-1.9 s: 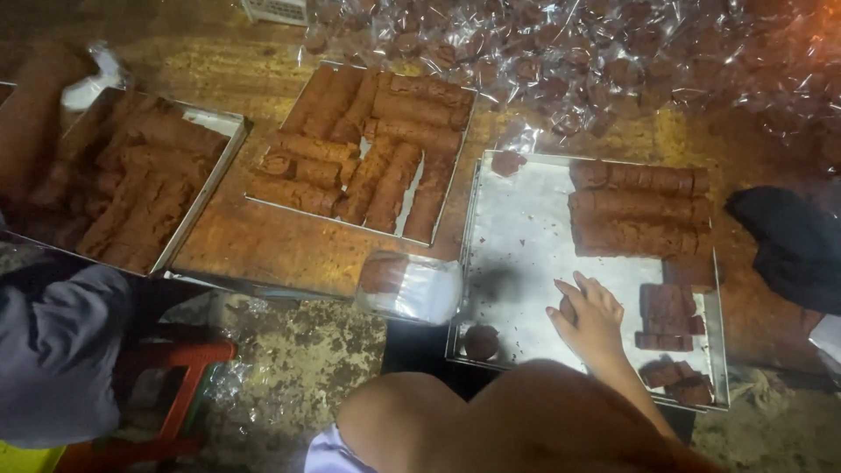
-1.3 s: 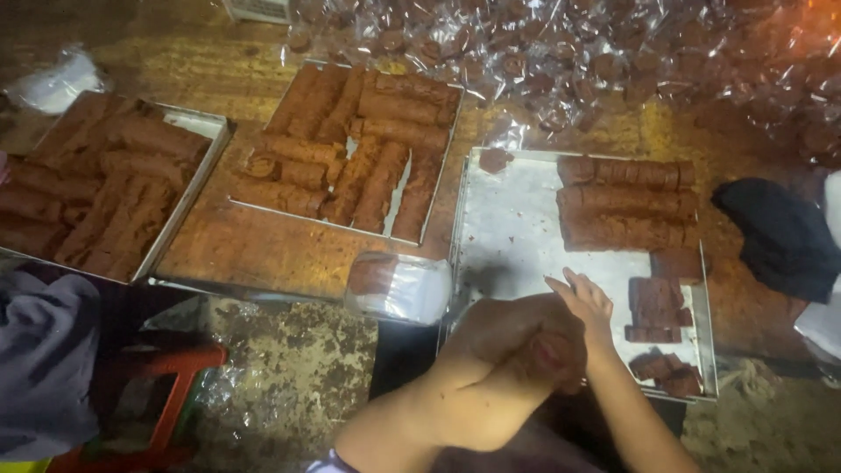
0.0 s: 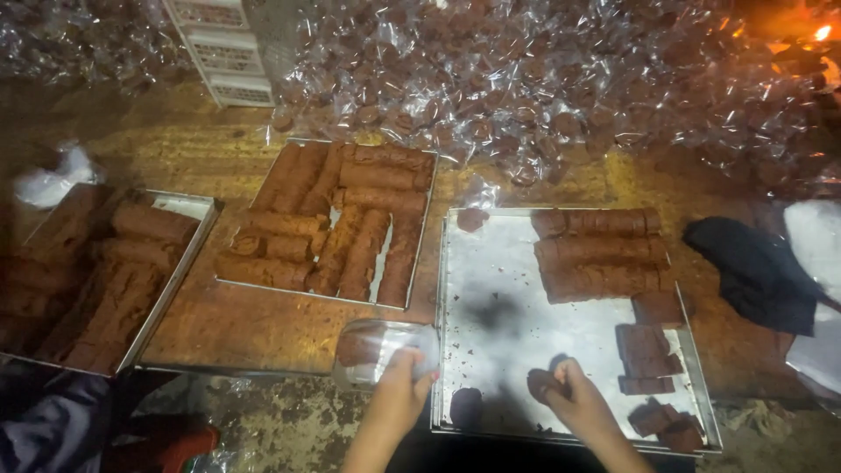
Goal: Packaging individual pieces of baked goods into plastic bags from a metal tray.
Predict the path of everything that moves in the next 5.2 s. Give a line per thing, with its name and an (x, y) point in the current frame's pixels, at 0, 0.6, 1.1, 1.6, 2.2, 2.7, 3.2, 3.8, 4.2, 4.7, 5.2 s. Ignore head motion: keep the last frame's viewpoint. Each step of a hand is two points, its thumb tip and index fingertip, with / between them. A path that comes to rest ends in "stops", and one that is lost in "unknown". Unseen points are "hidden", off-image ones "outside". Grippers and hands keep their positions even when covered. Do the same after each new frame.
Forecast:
brown cake slice: (543, 385) (578, 352) (498, 370) hidden hidden hidden hidden hidden hidden hidden hidden
brown cake slice: hidden hidden hidden hidden (655, 315) (657, 321) (592, 340) (497, 394) hidden hidden hidden
brown cake slice: hidden hidden hidden hidden (601, 319) (601, 319) (558, 336) (558, 340) (558, 340) (562, 350) (494, 389)
small clear plastic bag: (410, 352) (407, 346) (499, 365) hidden hidden hidden hidden hidden hidden hidden hidden
small clear plastic bag: hidden hidden hidden (412, 350) (419, 355) (430, 360) (434, 361) (486, 370) (504, 182) hidden hidden
small clear plastic bag: hidden hidden hidden hidden hidden hidden hidden hidden hidden (406, 350) (497, 375)
left hand: (435, 373)/(421, 363) (417, 370)/(425, 353) unknown
right hand: (547, 388)/(562, 386) (575, 367)/(593, 362) (511, 389)/(510, 357) (670, 371)/(697, 330) (634, 326)/(661, 303) (632, 329)/(646, 301) (579, 349)/(599, 326) (496, 406)/(490, 376) (591, 336)/(601, 286) (570, 374)/(555, 334) (506, 409)/(496, 397)

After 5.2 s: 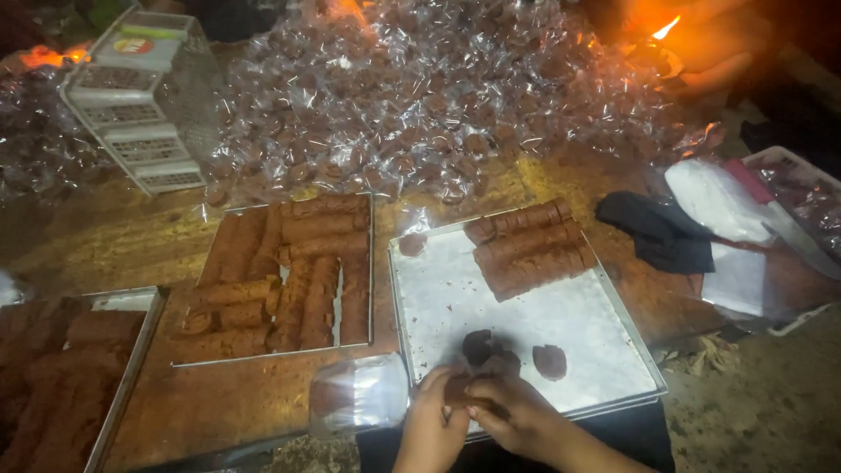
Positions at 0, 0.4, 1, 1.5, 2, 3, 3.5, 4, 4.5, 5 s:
brown cake slice: (460, 392) (489, 386) hidden hidden hidden hidden hidden hidden hidden hidden
brown cake slice: (549, 361) (549, 361) (544, 371) (446, 392) (422, 346) hidden hidden hidden hidden hidden
brown cake slice: hidden hidden hidden hidden hidden (527, 359) (483, 418) (476, 383) hidden hidden
brown cake slice: hidden hidden (470, 375) (470, 375) (470, 375) (470, 375) (470, 375) (470, 375) (470, 375) (447, 357)
small clear plastic bag: (457, 377) (489, 383) hidden hidden hidden hidden hidden hidden hidden hidden
small clear plastic bag: hidden hidden (373, 389) (440, 374) (430, 341) hidden hidden hidden hidden hidden
small clear plastic bag: hidden hidden hidden hidden hidden (376, 393) (473, 414) (473, 384) hidden hidden
left hand: (455, 405)/(465, 374) (494, 417)/(503, 396) (370, 401)/(376, 393) (432, 397)/(434, 364) (415, 379)/(424, 354) (393, 398)/(402, 374) (470, 419)/(488, 413) (472, 408)/(493, 394) (383, 394)/(389, 391) (379, 394)/(380, 368)
right hand: (468, 404)/(459, 397) (484, 384)/(477, 369) (544, 383)/(543, 357) (439, 405)/(433, 399) (430, 320)/(427, 323) (509, 372)/(528, 366) (496, 412)/(491, 403) (478, 393)/(483, 377) (470, 316)/(466, 299) (469, 367)/(454, 341)

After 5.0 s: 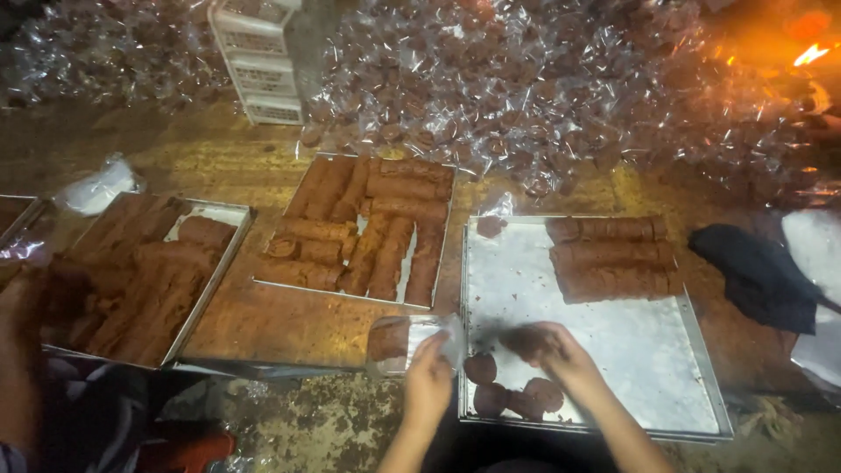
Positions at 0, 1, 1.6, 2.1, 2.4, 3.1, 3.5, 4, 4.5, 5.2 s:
brown cake slice: (544, 394) (544, 394) (554, 374) (506, 363) (506, 357) hidden hidden hidden hidden hidden
brown cake slice: (481, 367) (481, 367) (481, 367) (481, 367) (481, 367) (481, 367) (479, 371) (500, 336) (505, 355) hidden
small clear plastic bag: (447, 342) (523, 348) hidden hidden hidden hidden hidden hidden hidden hidden
small clear plastic bag: hidden hidden (439, 343) (471, 326) (500, 351) hidden hidden hidden hidden hidden
small clear plastic bag: hidden hidden hidden hidden hidden hidden (438, 345) (447, 340) (484, 337) hidden
left hand: (443, 359)/(448, 335) (495, 379)/(500, 368) (448, 355)/(453, 350) (484, 359)/(488, 328) (488, 380)/(494, 338) (465, 359)/(464, 345) (434, 362)/(441, 359) (456, 356)/(462, 342) (487, 376)/(500, 356) (444, 354)/(456, 345)
right hand: (537, 358)/(526, 330) (552, 355)/(533, 343) (555, 387)/(549, 372) (516, 380)/(505, 354) (523, 376)/(514, 351) (541, 320)/(555, 263) (483, 391)/(474, 368) (496, 343)/(498, 342) (493, 375)/(493, 332) (502, 413)/(482, 404)

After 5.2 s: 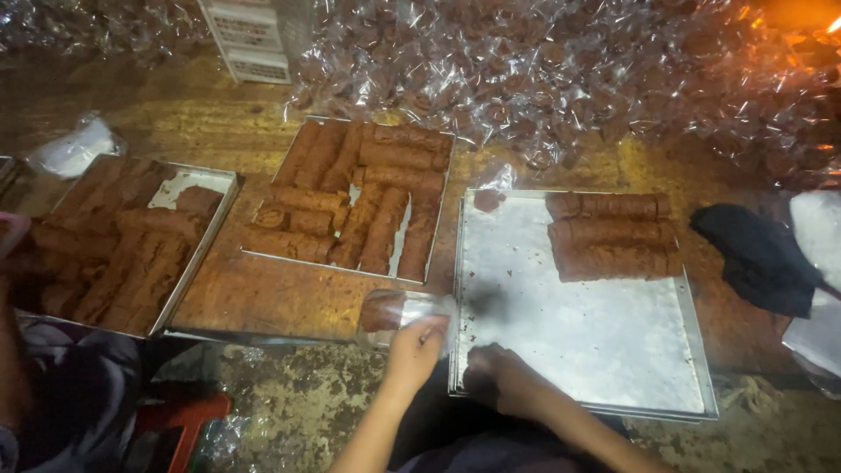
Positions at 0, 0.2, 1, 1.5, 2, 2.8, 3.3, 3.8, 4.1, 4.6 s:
brown cake slice: (481, 374) (501, 326) (538, 287) hidden hidden hidden hidden hidden hidden hidden
brown cake slice: (513, 380) (513, 380) (513, 380) (519, 323) (503, 327) (512, 340) (526, 336) (539, 348) (541, 351) (545, 355)
small clear plastic bag: (428, 315) (431, 318) (533, 284) hidden hidden hidden hidden hidden hidden hidden
small clear plastic bag: hidden hidden hidden (428, 319) (480, 307) (483, 315) (468, 310) (470, 321) (483, 340) hidden
left hand: (435, 332)/(447, 323) (434, 339)/(452, 327) (485, 350)/(486, 334) (435, 334)/(441, 324) (476, 339)/(490, 308) (492, 353)/(494, 317) (469, 353)/(481, 312) (472, 365)/(488, 325) (484, 366)/(504, 338) (490, 378)/(502, 364)
right hand: (490, 391)/(471, 382) (490, 338)/(492, 325) (545, 299)/(550, 281) (510, 334)/(527, 307) (500, 340)/(508, 314) (482, 360)/(493, 327) (507, 343)/(507, 330) (525, 361)/(529, 329) (516, 375)/(512, 362) (527, 375)/(540, 331)

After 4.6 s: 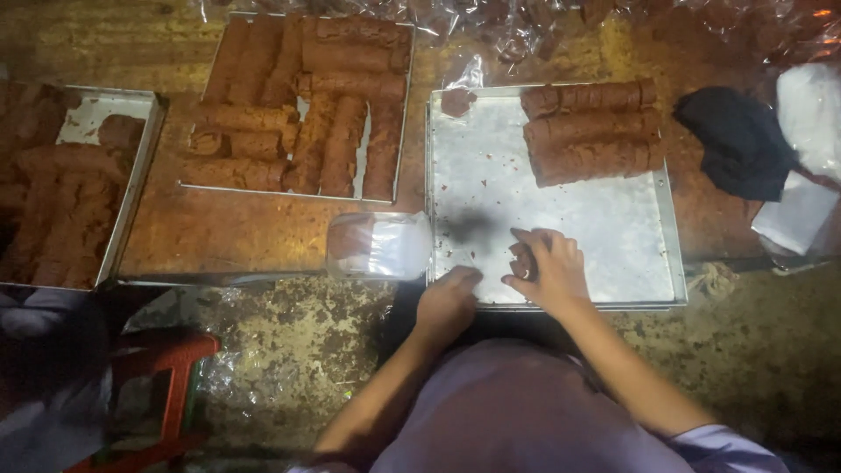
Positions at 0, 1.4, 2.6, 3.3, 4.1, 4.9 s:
brown cake slice: (523, 260) (510, 251) (602, 300) hidden hidden hidden
sliced brown cake roll: (597, 162) (597, 162) (597, 162) (590, 157) (477, 226) (477, 226)
brown cake slice: hidden hidden hidden hidden (547, 262) (578, 255)
small clear plastic bag: hidden (470, 258) (594, 297) hidden hidden hidden
left hand: (469, 289)/(481, 274) (482, 283)/(488, 256) (500, 356)/(502, 356) (486, 295)/(488, 283) (495, 263)/(469, 198) (443, 247)/(435, 240)
right hand: (506, 281)/(518, 237) (514, 259)/(523, 242) (598, 265)/(585, 273) (586, 154)/(612, 144) (547, 287)/(546, 256) (582, 257)/(587, 241)

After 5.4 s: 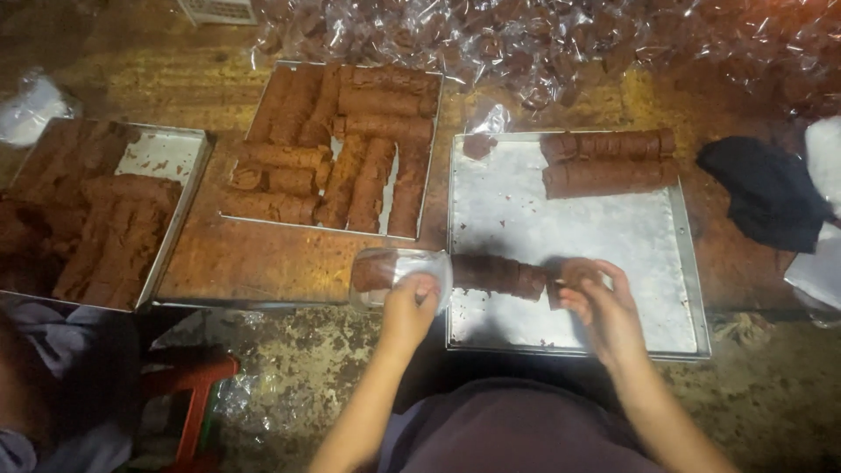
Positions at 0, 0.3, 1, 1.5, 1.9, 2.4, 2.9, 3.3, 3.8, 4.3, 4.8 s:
brown cake slice: (580, 275) (534, 273) (528, 283) hidden hidden hidden hidden hidden hidden hidden hidden
brown cake slice: (555, 292) (559, 287) (572, 275) (582, 265) (503, 293) (546, 9) hidden hidden hidden hidden hidden
brown cake slice: hidden hidden hidden hidden hidden (539, 283) (559, 263) (527, 276) hidden hidden hidden
brown cake slice: hidden hidden hidden hidden hidden hidden hidden hidden (532, 276) (492, 280) (540, 312)
small clear plastic bag: (420, 276) (423, 275) (524, 284) hidden hidden hidden hidden hidden hidden hidden hidden
small clear plastic bag: hidden hidden hidden (423, 274) (488, 270) (544, 1) hidden hidden hidden hidden hidden
small clear plastic bag: hidden hidden hidden hidden hidden hidden (459, 270) (516, 266) hidden hidden hidden
small clear plastic bag: hidden hidden hidden hidden hidden hidden hidden hidden (425, 284) (488, 268) (536, 308)
left hand: (439, 290)/(436, 286) (439, 290)/(446, 287) (496, 314)/(512, 298) (442, 294)/(445, 291) (496, 304)/(502, 275) (445, 297)/(442, 293) (469, 289)/(483, 272) (505, 320)/(522, 302) (447, 295)/(443, 293) (484, 289)/(496, 260) (495, 306)/(505, 295)
right hand: (584, 283)/(597, 262) (524, 283)/(535, 254) (536, 279)/(531, 251) (567, 270)/(593, 253) (492, 313)/(494, 277) (580, 252)/(601, 203) (534, 277)/(558, 252) (522, 291)/(523, 262) (522, 281)/(535, 249) (494, 288)/(509, 267) (529, 272)/(516, 270)

